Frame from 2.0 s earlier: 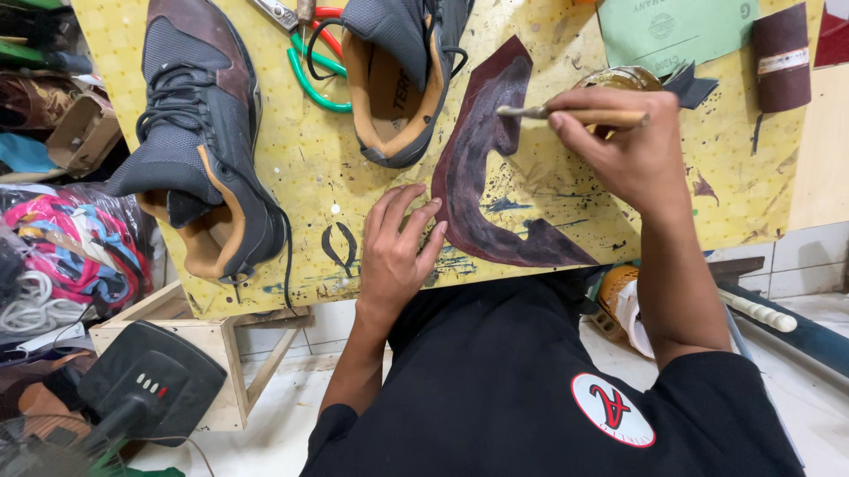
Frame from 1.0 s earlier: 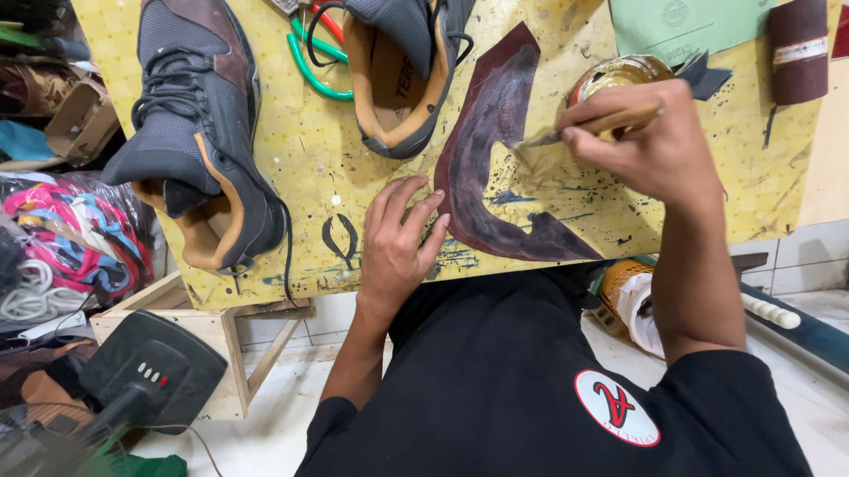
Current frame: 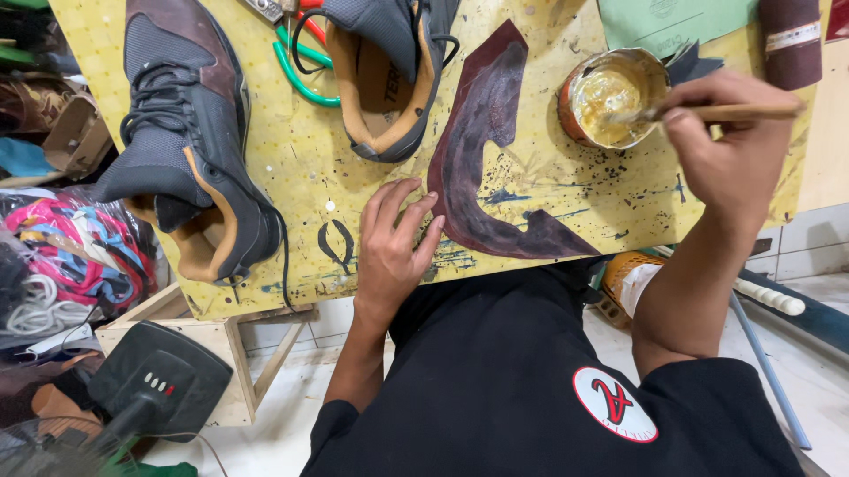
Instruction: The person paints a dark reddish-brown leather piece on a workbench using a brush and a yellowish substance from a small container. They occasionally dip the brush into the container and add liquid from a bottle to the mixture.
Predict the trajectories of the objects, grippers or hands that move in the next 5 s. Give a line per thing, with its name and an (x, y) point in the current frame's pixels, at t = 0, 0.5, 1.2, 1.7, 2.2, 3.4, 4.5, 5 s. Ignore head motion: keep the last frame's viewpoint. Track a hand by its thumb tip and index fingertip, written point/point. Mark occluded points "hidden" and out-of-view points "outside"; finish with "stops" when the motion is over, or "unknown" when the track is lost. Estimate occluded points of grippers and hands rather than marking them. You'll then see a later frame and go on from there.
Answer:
wooden-handled glue brush: (700, 114) (711, 118) (597, 93) (589, 118) (593, 99) (700, 124) (568, 119) (520, 177)
right hand: (678, 106)/(660, 98) (688, 91)/(678, 107) (565, 84)/(569, 84) (559, 111)/(560, 114) (562, 94)/(560, 97) (681, 112)/(666, 111) (532, 111)/(534, 107) (505, 174)/(497, 170)

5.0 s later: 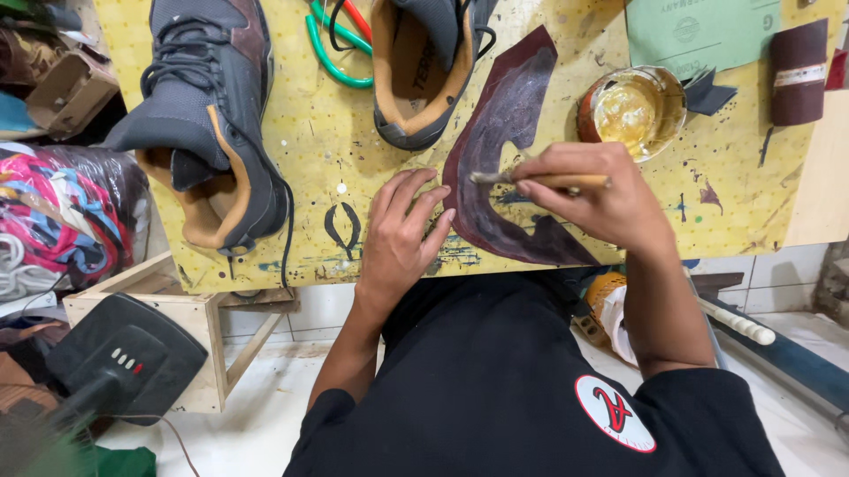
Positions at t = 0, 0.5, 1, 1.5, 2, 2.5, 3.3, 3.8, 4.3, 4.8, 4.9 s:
wooden-handled glue brush: (540, 179) (723, 138) (644, 168) (521, 176) (531, 172) (724, 142) (591, 183) (557, 143) (522, 174) (521, 212) (539, 179)
left hand: (452, 209)/(448, 189) (444, 204)/(443, 174) (440, 210)/(431, 175) (456, 228)/(427, 181) (456, 228)/(430, 182) (444, 218)/(433, 184) (441, 216)/(437, 192) (445, 219)/(440, 205) (440, 215)/(439, 205) (430, 212)/(434, 204) (430, 212)/(434, 204)
right hand: (526, 174)/(518, 170) (698, 129)/(691, 119) (631, 156)/(629, 159) (503, 185)/(498, 179) (513, 164)/(510, 157) (704, 129)/(695, 122) (573, 173)/(568, 169) (525, 142)/(522, 140) (499, 172)/(496, 169) (502, 216)/(494, 212) (510, 185)/(506, 182)

